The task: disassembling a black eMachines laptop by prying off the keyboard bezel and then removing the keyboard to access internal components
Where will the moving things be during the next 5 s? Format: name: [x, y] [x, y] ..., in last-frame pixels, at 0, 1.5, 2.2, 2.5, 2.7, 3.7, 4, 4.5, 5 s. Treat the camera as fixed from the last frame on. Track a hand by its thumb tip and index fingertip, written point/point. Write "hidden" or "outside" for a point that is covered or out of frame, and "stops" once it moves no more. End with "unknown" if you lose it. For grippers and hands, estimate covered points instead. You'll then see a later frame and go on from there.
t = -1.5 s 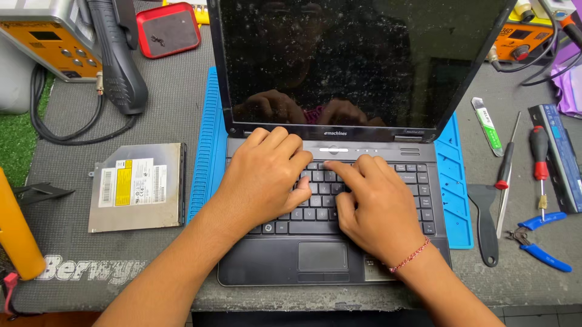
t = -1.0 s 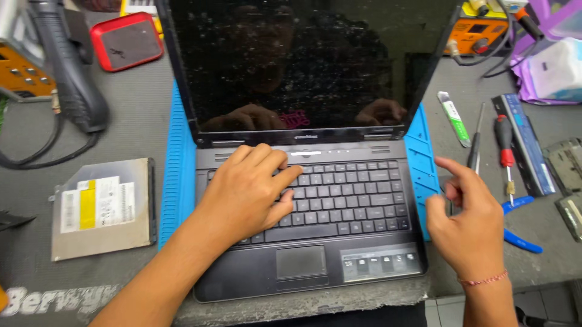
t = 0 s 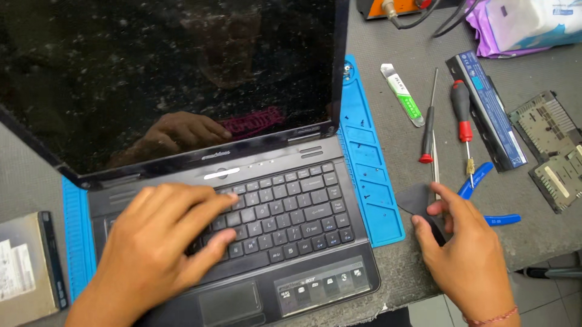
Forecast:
black plastic pry spatula: [425, 212] [452, 287] [358, 193] [355, 195] [343, 197] [383, 211] [396, 215] [364, 254] [347, 153]
left hand: [232, 232]/[231, 199] [337, 303]/[341, 232] [332, 319]/[353, 236] [333, 322]/[350, 238] [333, 324]/[352, 234] [341, 299]/[339, 212] [342, 295]/[340, 213] [345, 263]/[335, 236] [318, 217]/[313, 192]
right hand: [419, 223]/[430, 188] [441, 303]/[458, 256] [366, 213]/[381, 224] [361, 214]/[380, 225] [369, 225]/[366, 228] [386, 224]/[391, 199] [397, 235]/[402, 224] [359, 269]/[352, 281] [368, 163]/[364, 159]

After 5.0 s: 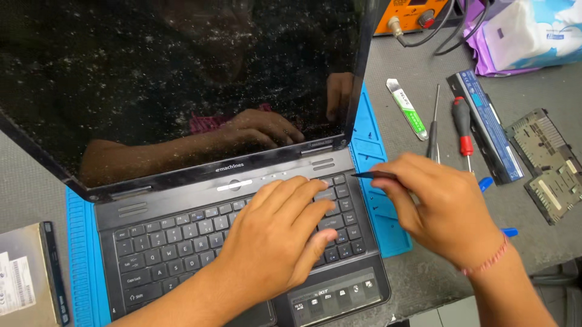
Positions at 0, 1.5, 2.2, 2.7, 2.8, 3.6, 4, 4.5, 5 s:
black plastic pry spatula: [378, 175] [353, 187] [347, 193] [347, 194] [346, 195] [355, 183] [355, 174] [345, 188] [353, 180]
left hand: [335, 232]/[328, 207] [347, 255]/[328, 205] [348, 256]/[326, 204] stops
right hand: [380, 178]/[376, 174] [368, 180]/[352, 171] [361, 187]/[347, 174] [361, 190]/[347, 175] [360, 192]/[346, 176] [375, 180]/[354, 171] [360, 179]/[364, 177] [367, 188]/[359, 181] [382, 179]/[373, 177]

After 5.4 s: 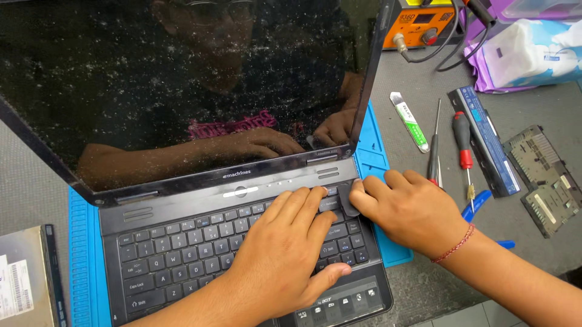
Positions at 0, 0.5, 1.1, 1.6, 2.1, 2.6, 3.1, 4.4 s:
black plastic pry spatula: [349, 200] [349, 205] [348, 204] [351, 202] [348, 205] [354, 205] [374, 177] [355, 205]
left hand: [350, 270]/[330, 216] [352, 277]/[330, 214] [353, 279]/[333, 213] [353, 281]/[335, 214] [352, 282]/[335, 216] [352, 280]/[327, 230] stops
right hand: [370, 196]/[364, 192] [366, 200]/[358, 186] [362, 199]/[357, 184] [368, 200]/[355, 180] [366, 202]/[344, 169] [376, 217]/[348, 170] [395, 184]/[380, 174] [382, 208]/[357, 191]

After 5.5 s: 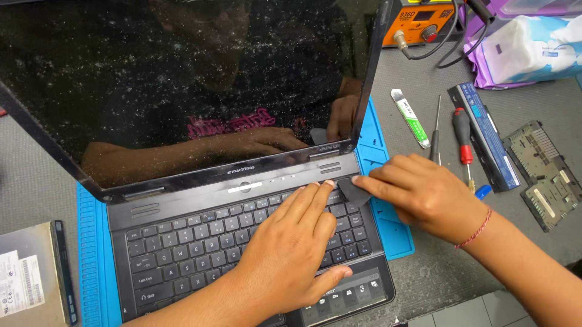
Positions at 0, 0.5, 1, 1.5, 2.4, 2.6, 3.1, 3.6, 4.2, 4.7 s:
black plastic pry spatula: [356, 192] [354, 199] [354, 193] [355, 188] [352, 169] [355, 174] [356, 170] [354, 171] [356, 165] [358, 170]
left hand: [351, 275]/[327, 224] [352, 277]/[326, 224] [352, 276]/[327, 229] [352, 277]/[325, 232] [350, 277]/[326, 235] [351, 271]/[325, 235] [349, 269]/[325, 232] stops
right hand: [388, 188]/[358, 178] [377, 200]/[355, 182] [390, 187]/[358, 177] [393, 190]/[377, 188] [369, 176]/[374, 172] [378, 179]/[373, 173] [368, 177]/[379, 176] [364, 174]/[381, 171] [368, 171]/[387, 169] [365, 178]/[381, 173]

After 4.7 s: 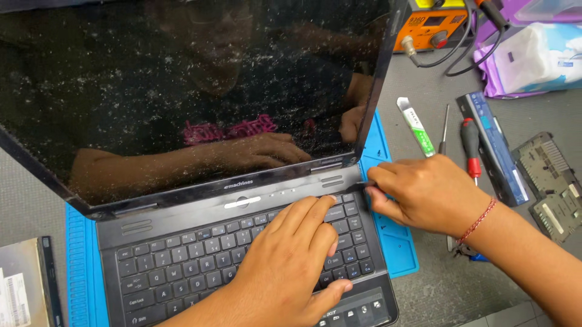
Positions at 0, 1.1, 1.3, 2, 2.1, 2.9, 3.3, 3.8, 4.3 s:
black eMachines laptop: [238, 189] [238, 189] [238, 189] [238, 189] [238, 189] [238, 189] [240, 193] [254, 281] outside
black plastic pry spatula: [362, 186] [375, 169] [371, 166] [404, 168] [425, 175] [450, 306] stops
left hand: [350, 289]/[328, 254] [345, 285]/[326, 251] [344, 285]/[325, 251] [323, 310]/[315, 261] [306, 325]/[298, 269] outside/[13, 292] outside outside outside
right hand: [369, 193]/[385, 188] [378, 177]/[397, 185] [350, 199]/[374, 193] [380, 183]/[397, 188] [408, 181]/[414, 197] [395, 280]/[395, 244] [377, 285]/[387, 248] [374, 289]/[384, 246] outside

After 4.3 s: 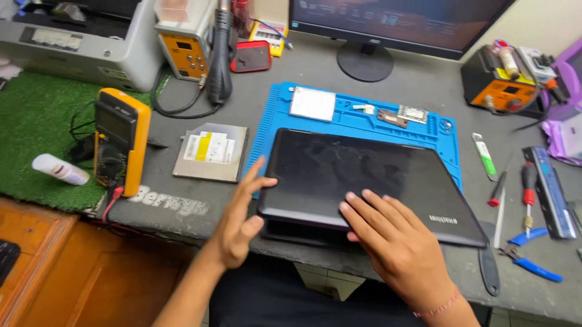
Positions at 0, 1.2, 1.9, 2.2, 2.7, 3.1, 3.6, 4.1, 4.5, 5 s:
black eMachines laptop: [359, 189] [452, 210] [459, 211] [432, 196] [425, 161] [448, 158] [435, 191] [415, 199] [404, 193] [376, 183]
left hand: [260, 221]/[276, 183] [439, 278]/[432, 210] [429, 188]/[404, 116] [404, 223]/[353, 131] [381, 178]/[340, 107] [388, 172]/[340, 101] [386, 212]/[304, 121] [358, 193]/[306, 119] [313, 101]/[340, 101] [294, 107]/[301, 108]
right hand: [354, 231]/[343, 208] [491, 261]/[492, 234] [535, 268]/[518, 230] [501, 219]/[484, 187] [448, 173]/[460, 150] [529, 221]/outside outside/[543, 186] [575, 324]/[513, 242] [329, 263]/[333, 238] [323, 234]/[322, 211]

